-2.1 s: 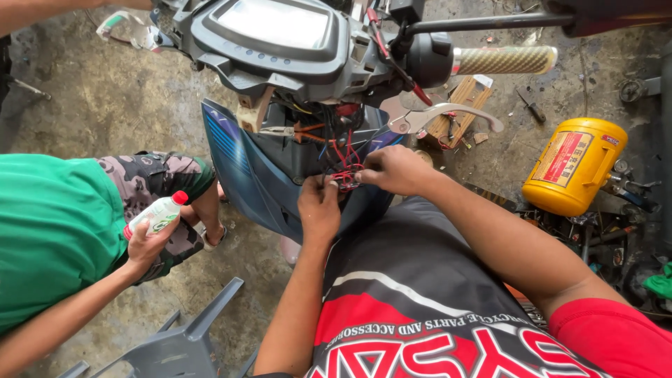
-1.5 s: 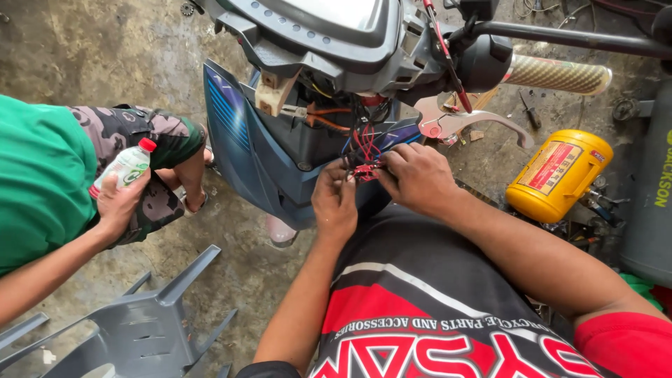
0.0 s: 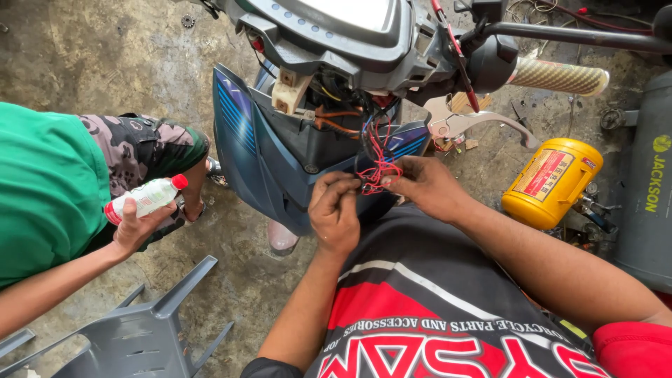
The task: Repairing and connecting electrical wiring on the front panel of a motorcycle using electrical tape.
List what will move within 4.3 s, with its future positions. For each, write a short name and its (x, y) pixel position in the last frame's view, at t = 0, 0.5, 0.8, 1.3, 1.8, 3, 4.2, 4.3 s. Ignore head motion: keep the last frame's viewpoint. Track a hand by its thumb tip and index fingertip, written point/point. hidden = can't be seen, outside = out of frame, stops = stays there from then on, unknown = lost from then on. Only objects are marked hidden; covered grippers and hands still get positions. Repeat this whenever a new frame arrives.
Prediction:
red and black wire bundle with connector: (376, 175) (364, 174) (363, 175) (364, 174) (360, 178) (377, 170) (400, 165) (406, 161)
roll of black electrical tape: hidden hidden (401, 192) (417, 185) (426, 186) (388, 171) hidden hidden
left hand: (349, 185)/(357, 183) (379, 191)/(346, 179) (373, 183)/(345, 179) (372, 182)/(349, 181) (367, 185)/(353, 182) (388, 194)/(368, 183) (409, 200)/(414, 157) (410, 195)/(411, 161)
right hand: (383, 183)/(386, 180) (389, 176)/(381, 172) (383, 204)/(386, 172) (403, 184)/(425, 198) (414, 185)/(438, 199) (401, 181)/(402, 177) (416, 163)/(415, 172) (422, 162)/(414, 165)

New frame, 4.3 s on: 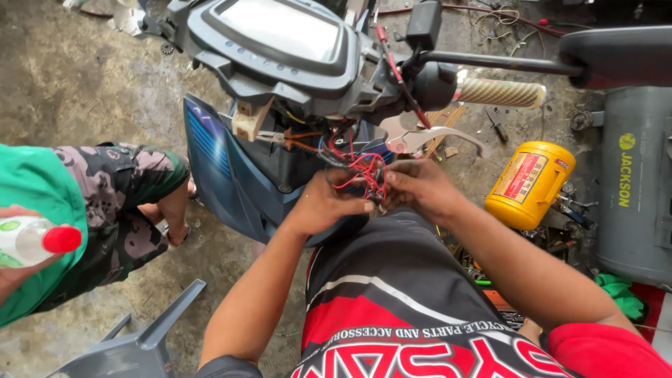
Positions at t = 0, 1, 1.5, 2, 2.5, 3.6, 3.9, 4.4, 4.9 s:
red and black wire bundle with connector: (372, 176) (363, 164) (366, 168) (358, 171) (350, 177) (334, 201) (324, 199) stops
roll of black electrical tape: hidden hidden (408, 217) (387, 185) (377, 200) hidden hidden (354, 194) (356, 195)
left hand: (376, 210)/(376, 177) (389, 197)/(369, 159) (389, 196)/(370, 164) (384, 201)/(361, 164) (376, 208)/(352, 170) (337, 238)/(338, 185) (343, 227)/(318, 188) (322, 214)/(310, 194) (319, 214)/(315, 199)
right hand: (386, 176)/(381, 179) (377, 210)/(379, 202) (403, 239)/(414, 231) (383, 209)/(402, 185) (362, 226)/(381, 201) (341, 211)/(366, 204) (326, 204)/(338, 202) (340, 205)/(367, 203) (355, 201)/(369, 204)

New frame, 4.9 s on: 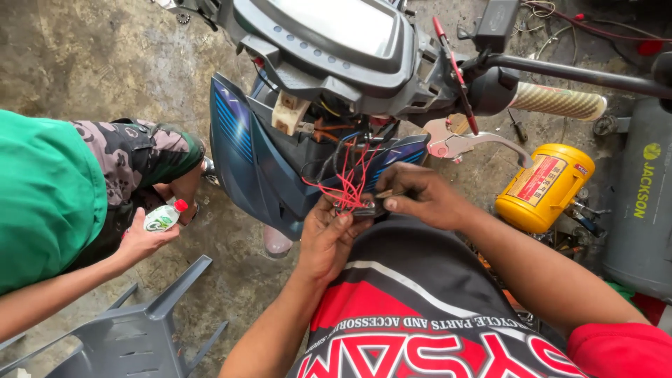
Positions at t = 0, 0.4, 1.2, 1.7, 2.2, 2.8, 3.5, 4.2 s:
red and black wire bundle with connector: (352, 194) (363, 194) (388, 189) (395, 194) (387, 190) (368, 191) (364, 193) (366, 201)
roll of black electrical tape: (388, 195) hidden hidden (369, 206) (358, 213) (341, 219) (332, 212) (332, 211)
left hand: (349, 213)/(345, 196) (359, 212)/(356, 200) (403, 221)/(381, 195) (386, 225)/(373, 207) (375, 227)/(361, 219) (361, 244)/(333, 237) (363, 216)/(326, 210) (360, 215)/(324, 204)
right hand: (387, 202)/(401, 206) (400, 206)/(396, 212) (408, 199)/(401, 180) (399, 186)/(390, 180) (392, 194)/(386, 178) (373, 204)/(376, 184) (376, 203)/(369, 189) (366, 211)/(368, 207)

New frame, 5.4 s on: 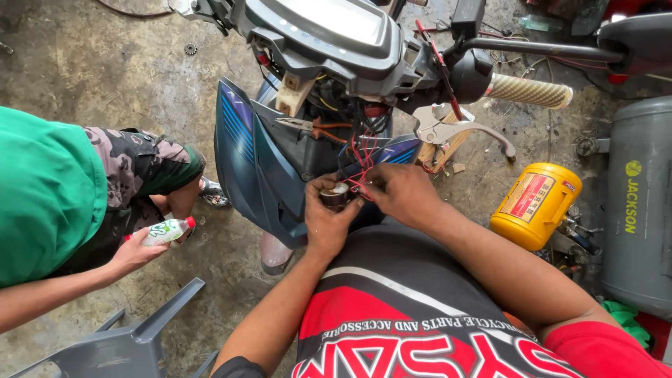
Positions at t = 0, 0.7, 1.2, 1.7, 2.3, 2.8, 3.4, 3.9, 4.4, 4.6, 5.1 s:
red and black wire bundle with connector: (360, 178) (363, 174) (369, 162) (360, 166) (359, 163) (356, 163) (348, 158) (359, 168) (350, 166) (349, 161) (352, 149)
roll of black electrical tape: (335, 195) (333, 185) (334, 174) (331, 179) (346, 181) (337, 177) (331, 168) (342, 169) (338, 174) (337, 169) (345, 141)
left hand: (362, 198)/(331, 188) (364, 187)/(333, 178) (364, 176)/(333, 168) (356, 180)/(327, 168) (356, 200)/(349, 164) (349, 179)/(342, 163) (341, 161)/(339, 154) (353, 166)/(351, 161) (344, 158)/(338, 157) (345, 157)/(339, 153) (366, 148)/(350, 135)
right hand: (367, 184)/(366, 177) (373, 186)/(368, 181) (370, 178)/(375, 173) (372, 178)/(361, 179) (368, 175)/(364, 173) (360, 168)/(361, 167) (348, 171)/(354, 170) (365, 171)/(360, 167) (358, 168)/(353, 157) (351, 168)/(348, 157) (349, 167)/(363, 154)

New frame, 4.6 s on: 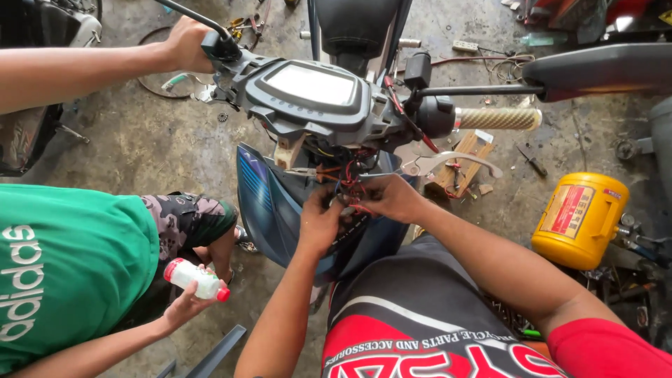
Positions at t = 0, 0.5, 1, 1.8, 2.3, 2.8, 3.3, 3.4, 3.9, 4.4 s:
red and black wire bundle with connector: (353, 196) (356, 186) (357, 188) (352, 187) (360, 211) (362, 211) (360, 200) (359, 198) (362, 206) (368, 209)
roll of black electrical tape: (342, 205) (345, 180) (342, 177) (355, 190) (363, 197) (378, 197) (377, 202) (378, 204) (377, 206) (381, 213)
left hand: (347, 193)/(343, 190) (364, 183)/(350, 174) (352, 184)/(339, 151) (341, 194)/(333, 188) (367, 229)/(350, 203) (373, 223)/(355, 207) (367, 214)/(352, 208) (365, 215)/(351, 209) (357, 218)/(356, 206) (354, 214)/(356, 206)
right hand: (355, 203)/(352, 193) (355, 202)/(367, 188) (356, 202)/(370, 191) (358, 200)/(370, 188) (373, 193)/(377, 190) (378, 198)/(380, 193) (382, 202)/(376, 198) (387, 203)/(381, 199) (382, 205)/(379, 194) (391, 218)/(387, 207)

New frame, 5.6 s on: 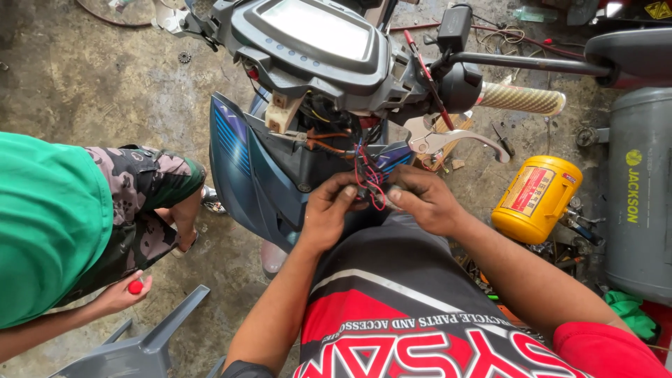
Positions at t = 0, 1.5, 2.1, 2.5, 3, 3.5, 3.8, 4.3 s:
roll of black electrical tape: (393, 197) (393, 195) (400, 217) (410, 217) (426, 209) (423, 209) (425, 213) hidden
left hand: (352, 186)/(360, 179) (372, 202)/(365, 177) (366, 208)/(361, 186) (372, 205)/(367, 183) (371, 205)/(366, 182) (359, 206)/(350, 187) (357, 201)/(352, 181) (354, 198)/(347, 177)
right hand: (389, 187)/(402, 204) (392, 174)/(407, 199) (397, 233)/(408, 233) (398, 232)/(418, 233) (406, 217)/(432, 223) (394, 213)/(405, 192) (398, 212)/(410, 193) (393, 201)/(388, 191)

